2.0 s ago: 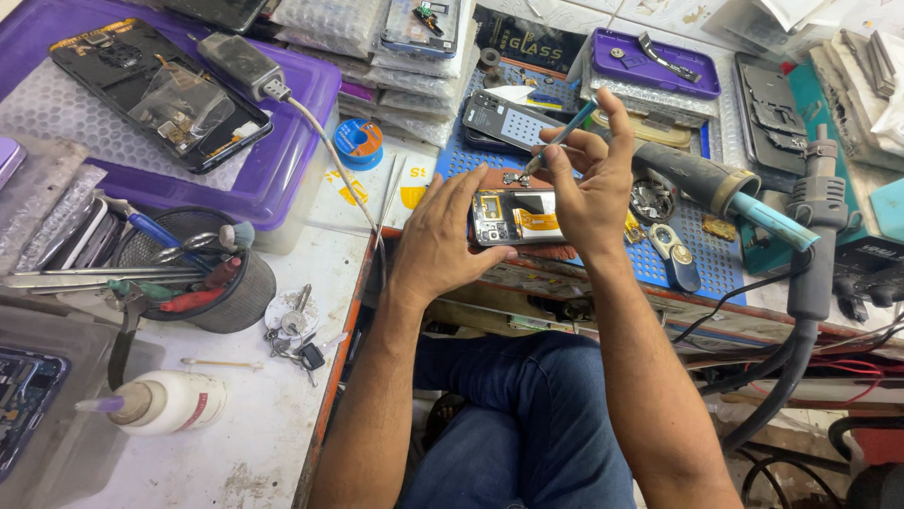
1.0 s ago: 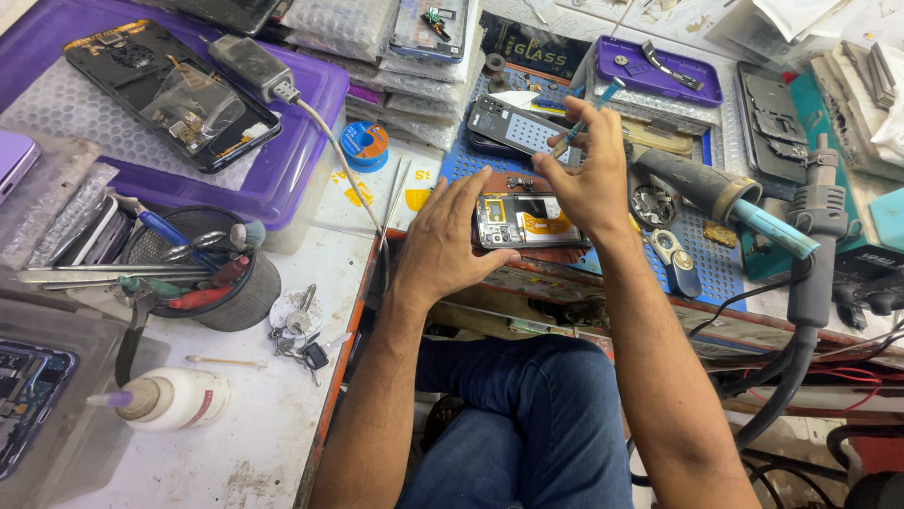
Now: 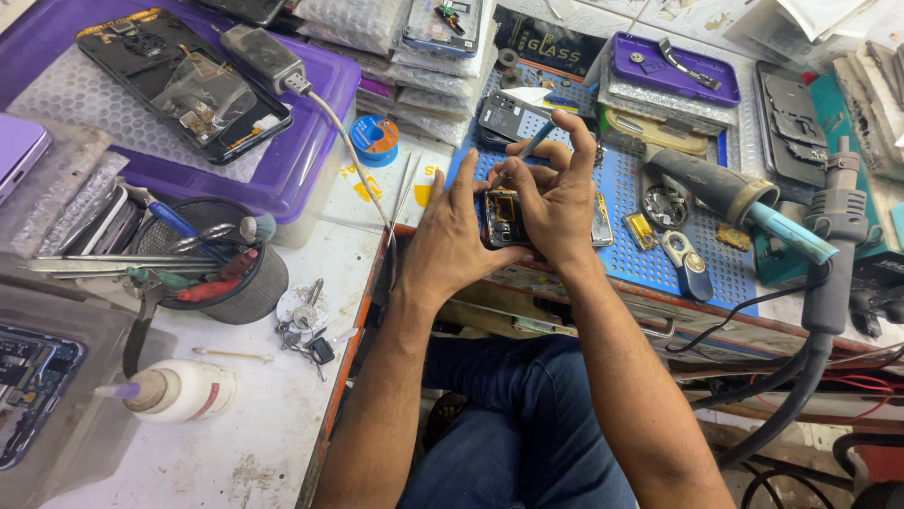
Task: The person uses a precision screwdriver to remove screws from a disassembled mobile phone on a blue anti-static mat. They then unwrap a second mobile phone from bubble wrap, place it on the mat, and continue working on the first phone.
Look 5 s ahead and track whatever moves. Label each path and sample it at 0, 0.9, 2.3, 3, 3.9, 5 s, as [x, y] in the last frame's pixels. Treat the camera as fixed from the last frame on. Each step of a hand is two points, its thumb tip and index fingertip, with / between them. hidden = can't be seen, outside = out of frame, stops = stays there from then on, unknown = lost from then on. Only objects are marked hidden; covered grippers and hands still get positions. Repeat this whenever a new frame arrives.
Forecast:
blue precision screwdriver: [525, 153] [507, 148] [508, 152] [508, 142] [584, 116] [532, 167]
opened phone with orange flex cable: [523, 219] [521, 219] [526, 220] [523, 220] [541, 220] [524, 220]
right hand: [512, 166]/[558, 116] [501, 164]/[528, 110] [490, 156]/[526, 101] [498, 166]/[532, 104] [547, 163]/[558, 119] [515, 182]/[563, 136]

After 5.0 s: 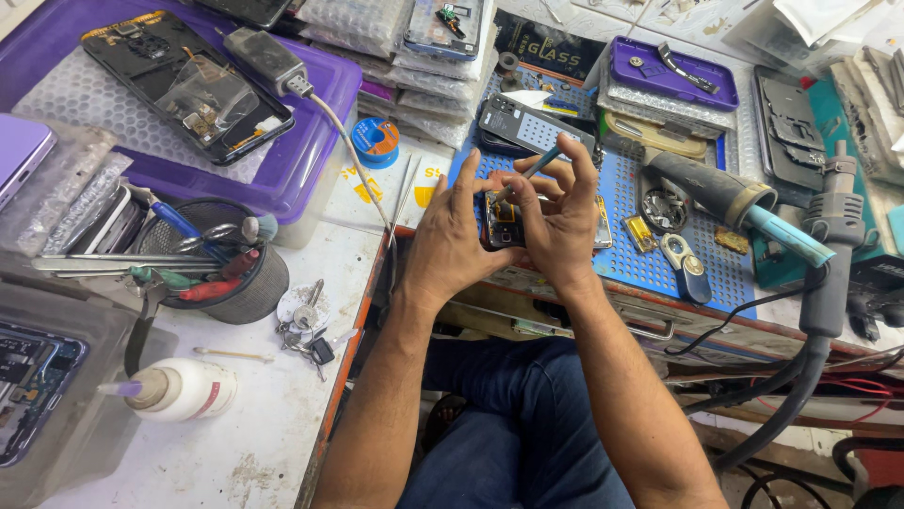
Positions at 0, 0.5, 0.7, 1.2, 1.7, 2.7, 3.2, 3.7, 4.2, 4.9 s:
blue precision screwdriver: [534, 168] [521, 161] [507, 167] [522, 158] [504, 154] [514, 154] [555, 140] [573, 136] [570, 154] [531, 205]
right hand: [517, 183]/[565, 137] [493, 179]/[537, 132] [496, 187]/[516, 137] [497, 177]/[536, 122] [493, 186]/[526, 123] [492, 175]/[523, 117] [539, 159]/[593, 101] [545, 167]/[562, 107] [563, 168]/[571, 129] [515, 223]/[563, 173]

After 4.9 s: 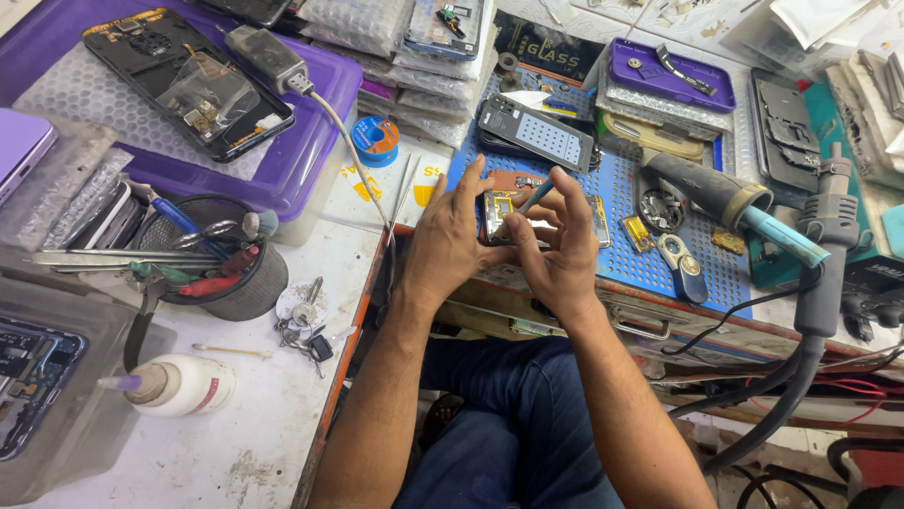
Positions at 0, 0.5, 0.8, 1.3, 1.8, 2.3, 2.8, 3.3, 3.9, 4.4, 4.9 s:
blue precision screwdriver: [530, 202] [524, 210] [525, 213] [510, 203] [518, 203] [507, 201] [513, 198] [580, 163] [583, 128] [590, 125] [636, 125]
left hand: [525, 255]/[479, 156] [513, 254]/[476, 158] [515, 253]/[476, 157] [510, 240]/[479, 154] [515, 252]/[476, 156] [511, 250]/[479, 155] [512, 251]/[475, 158] [524, 260]/[478, 155] stops
right hand: [514, 221]/[561, 170] [496, 226]/[543, 177] [497, 221]/[539, 174] [498, 231]/[529, 176] [500, 218]/[537, 170] [489, 229]/[525, 170] [504, 218]/[532, 161] [564, 179]/[620, 127] [546, 170]/[566, 105] [548, 173]/[576, 100] [596, 152]/[619, 99]

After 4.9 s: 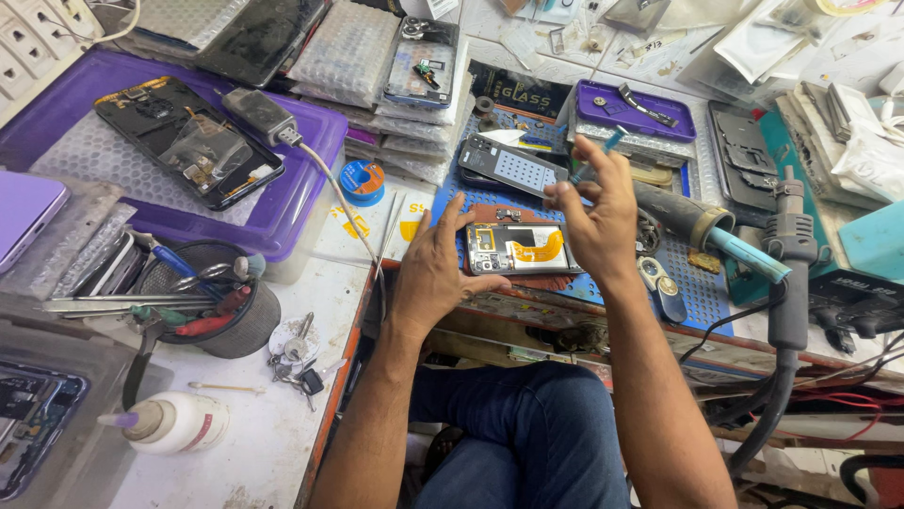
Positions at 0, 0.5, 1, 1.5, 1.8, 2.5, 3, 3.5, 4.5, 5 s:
blue precision screwdriver: [593, 160] [452, 371] [199, 485] outside stops
opened phone with orange flex cable: [525, 247] [497, 251] [514, 245] stops
blue phone in stained bubble wrap: hidden hidden hidden hidden hidden hidden hidden hidden [474, 134] [558, 151]
stack of bubble-wrapped phones topped by a phone frame: [421, 83] [421, 83] [421, 83] [421, 83] [421, 83] [421, 83] [419, 69] [420, 68] [414, 64] [420, 71]
left hand: [507, 290]/[456, 193] [479, 287]/[426, 210] [485, 336]/[474, 313] [476, 321]/[466, 299] [475, 316]/[467, 296] [402, 178]/[399, 164] [394, 90]/[398, 120] [392, 85]/[398, 120] [379, 85]/[393, 100] [384, 89]/[397, 97]
right hand: [562, 185]/[576, 137] [436, 418]/[433, 361] outside/[201, 494] outside outside [422, 462]/[403, 419] [468, 152]/[465, 147] [440, 133]/[443, 130] [503, 153]/[495, 152] [569, 218]/[561, 192]

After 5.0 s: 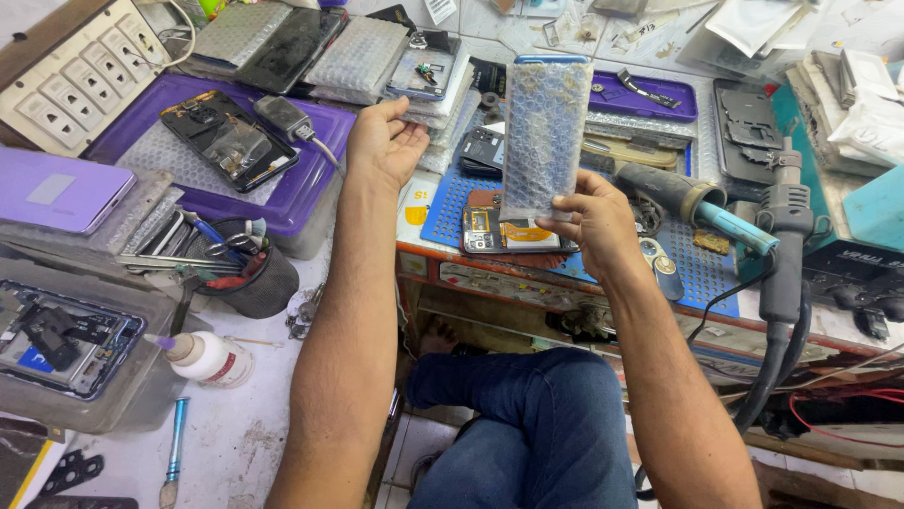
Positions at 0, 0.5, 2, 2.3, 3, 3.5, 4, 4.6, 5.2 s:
blue phone in stained bubble wrap: [545, 139] [543, 145] [450, 116] hidden hidden hidden hidden hidden hidden
blue phone in bubble wrap with handwriting: hidden hidden hidden hidden [427, 131] [470, 106] [527, 106] [464, 308] [447, 356]
stack of bubble-wrapped phones topped by a phone frame: [428, 82] [425, 83] [425, 72] [424, 73] [421, 66] [426, 72] [432, 83] [413, 112] [413, 112]
left hand: [399, 100]/[415, 108] [402, 100]/[416, 112] [403, 71]/[407, 93] [396, 73]/[397, 102] [384, 68]/[399, 83] [388, 80]/[397, 96] [399, 92]/[403, 97] [368, 270]/[407, 226] [380, 298]/[429, 292]
right hand: [559, 198]/[553, 176] [560, 204]/[554, 181] [442, 132]/[446, 120] [442, 132]/[462, 112] [441, 110]/[448, 122] [489, 106]/[477, 103] [568, 128]/[553, 101] [528, 327]/[511, 296] [492, 414]/[482, 397]

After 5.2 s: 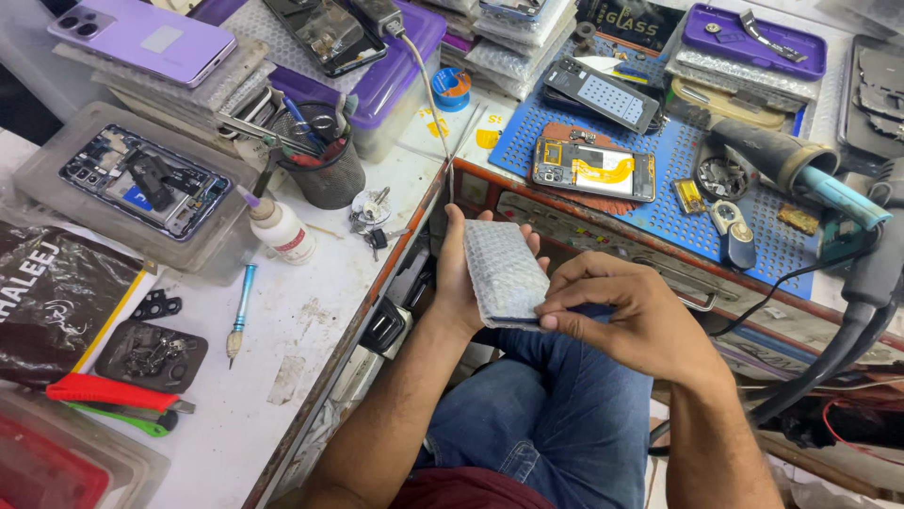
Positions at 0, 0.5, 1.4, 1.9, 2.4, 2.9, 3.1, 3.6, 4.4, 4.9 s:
blue phone in bubble wrap with handwriting: [506, 271] [518, 271] [534, 256] [590, 195] [602, 205] [592, 208] [545, 236] [537, 240] [500, 244] [512, 246]
left hand: [446, 208]/[493, 213] [461, 206]/[506, 214] [459, 200]/[528, 219] [491, 209]/[519, 198] [496, 209]/[521, 202] [479, 201]/[517, 193] [443, 194]/[483, 178] [457, 205]/[480, 164] [407, 213]/[436, 154] [434, 199]/[462, 157]
right hand: [546, 328]/[539, 310] [557, 286]/[562, 272] [583, 291]/[565, 255] [683, 194]/[656, 182] [689, 214]/[665, 191] [671, 228]/[658, 197] [617, 271]/[608, 244] [606, 273]/[615, 245] [566, 295]/[574, 265] [575, 299]/[578, 265]

